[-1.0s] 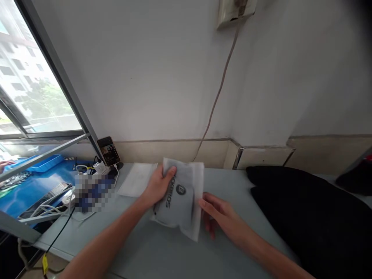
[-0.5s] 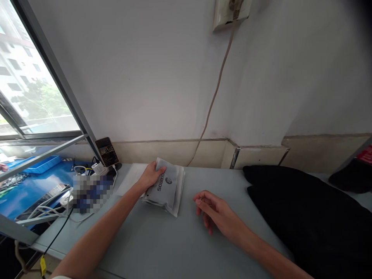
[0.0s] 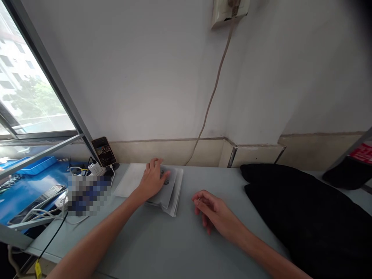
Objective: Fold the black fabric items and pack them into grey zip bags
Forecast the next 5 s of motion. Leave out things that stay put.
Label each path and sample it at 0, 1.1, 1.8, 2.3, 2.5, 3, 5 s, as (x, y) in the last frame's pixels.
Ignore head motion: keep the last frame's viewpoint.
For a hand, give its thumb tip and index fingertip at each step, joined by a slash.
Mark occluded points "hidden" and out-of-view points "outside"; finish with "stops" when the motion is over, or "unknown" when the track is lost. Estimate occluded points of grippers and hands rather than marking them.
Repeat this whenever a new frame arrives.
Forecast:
black fabric item: hidden hidden hidden hidden hidden (317, 218) (286, 199)
left hand: (168, 171)/(164, 160) (178, 190)/(180, 173) (178, 191)/(181, 176) (178, 190)/(181, 178) (178, 190)/(181, 178) (179, 188)/(179, 174) (215, 206)/(200, 163)
right hand: (192, 199)/(194, 205) (188, 203)/(188, 209) (188, 207)/(189, 214) (189, 207)/(190, 214) (190, 207)/(190, 214) (255, 175)/(248, 176) (272, 164)/(270, 165)

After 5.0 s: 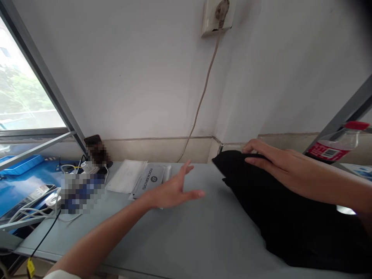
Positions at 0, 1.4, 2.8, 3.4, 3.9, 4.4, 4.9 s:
black fabric item: (256, 186) (208, 215) (201, 198) (198, 193) (199, 191) (198, 197) (195, 196)
left hand: (202, 196)/(190, 160) (182, 207)/(189, 197) (187, 187)/(191, 188) (179, 183)/(175, 172) (183, 185)/(188, 185) (185, 198)/(187, 187) (192, 203)/(186, 185)
right hand: (246, 159)/(246, 159) (232, 207)/(227, 208) (209, 194)/(203, 192) (204, 176)/(201, 176) (204, 174)/(203, 174) (202, 183)/(197, 182) (195, 201)/(188, 183)

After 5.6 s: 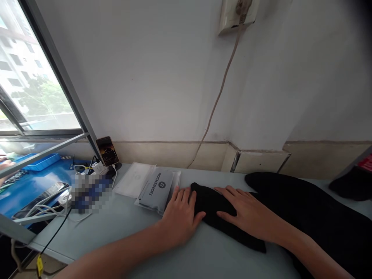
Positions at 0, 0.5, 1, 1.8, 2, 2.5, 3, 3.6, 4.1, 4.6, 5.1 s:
black fabric item: (224, 215) (236, 224) (238, 227) (230, 228) (229, 229) (233, 233) (233, 237) (231, 235) (231, 237) (225, 238) (207, 177)
grey ROCKBROS zip bag: (135, 180) (135, 180) (139, 177) (190, 194) (186, 190) (188, 188) (196, 189) (210, 192) (206, 199) (204, 204) (186, 174)
left hand: (205, 214)/(197, 193) (150, 167)/(148, 169) (141, 173)/(140, 175) (192, 187)/(190, 195) (198, 194)/(195, 199) (205, 199)/(201, 204) (207, 198)/(204, 205) (203, 185)/(193, 172) (210, 205)/(205, 192) (205, 208)/(201, 205) (188, 173)/(185, 175)
right hand: (216, 209)/(213, 192) (218, 198)/(218, 190) (220, 201)/(219, 201) (214, 202)/(207, 195) (213, 202)/(207, 196) (209, 197)/(212, 197) (213, 196)/(208, 198) (217, 188)/(210, 192) (212, 194)/(205, 192) (206, 206)/(197, 201) (222, 179)/(217, 192)

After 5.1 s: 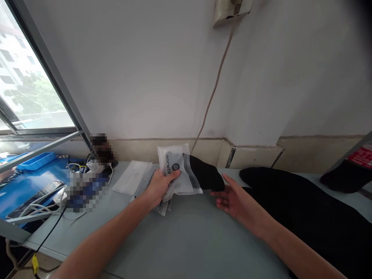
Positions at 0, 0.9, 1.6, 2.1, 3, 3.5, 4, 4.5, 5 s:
black fabric item: (201, 174) (219, 178) (220, 189) (210, 212) (219, 215) (211, 207) (207, 210) (203, 211) (204, 204)
grey ROCKBROS zip bag: (178, 170) (195, 187) (198, 199) (200, 212) (215, 214) (205, 206) (201, 209) (200, 209) (200, 204)
left hand: (182, 170)/(180, 172) (188, 176)/(195, 180) (186, 175)/(192, 181) (189, 177)/(196, 191) (205, 198)/(212, 202) (203, 196)/(201, 188) (189, 180)/(193, 190) (191, 180)/(194, 184) (189, 181)/(192, 183)
right hand: (216, 175)/(210, 188) (215, 181)/(215, 187) (209, 191)/(203, 177) (206, 203)/(201, 193) (210, 193)/(204, 194) (209, 196)/(199, 189) (207, 195)/(199, 198) (205, 200)/(195, 182) (208, 195)/(200, 178)

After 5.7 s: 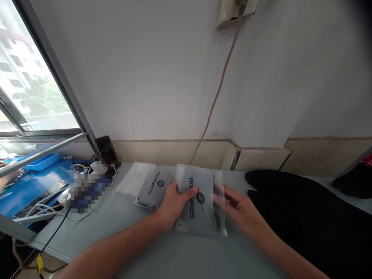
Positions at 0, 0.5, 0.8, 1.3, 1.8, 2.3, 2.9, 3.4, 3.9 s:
grey ROCKBROS zip bag: (200, 200) (191, 191) (190, 187) (201, 206) (206, 203) (208, 248) (209, 247) (217, 193) (165, 177)
left hand: (198, 186)/(196, 186) (188, 178)/(183, 176) (182, 171)/(181, 171) (191, 192)/(189, 182) (191, 184)/(181, 183) (208, 199)/(203, 203) (208, 205)/(200, 207) (188, 176)/(186, 177) (165, 161)/(162, 160)
right hand: (212, 194)/(204, 187) (215, 191)/(206, 186) (212, 194)/(205, 187) (220, 188)/(212, 186) (222, 181)/(224, 180) (206, 199)/(212, 207) (207, 199)/(211, 209) (246, 174)/(244, 181) (203, 212)/(204, 220)

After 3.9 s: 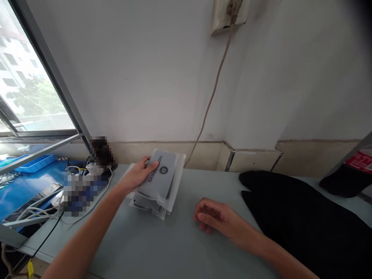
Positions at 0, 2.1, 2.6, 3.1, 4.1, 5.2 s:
grey ROCKBROS zip bag: (162, 178) (152, 185) stops
black fabric item: (302, 217) (302, 217) (311, 216) (272, 216) (212, 215) (211, 187)
left hand: (161, 162)/(159, 161) (137, 179)/(140, 177) (135, 175)/(138, 173) (199, 209)/(196, 181) (197, 209)/(203, 201) (182, 177)/(189, 176)
right hand: (198, 212)/(200, 220) (291, 178)/(293, 179) (290, 174)/(307, 174) (242, 185)/(255, 189) (243, 202)/(250, 212) (242, 183)/(244, 188)

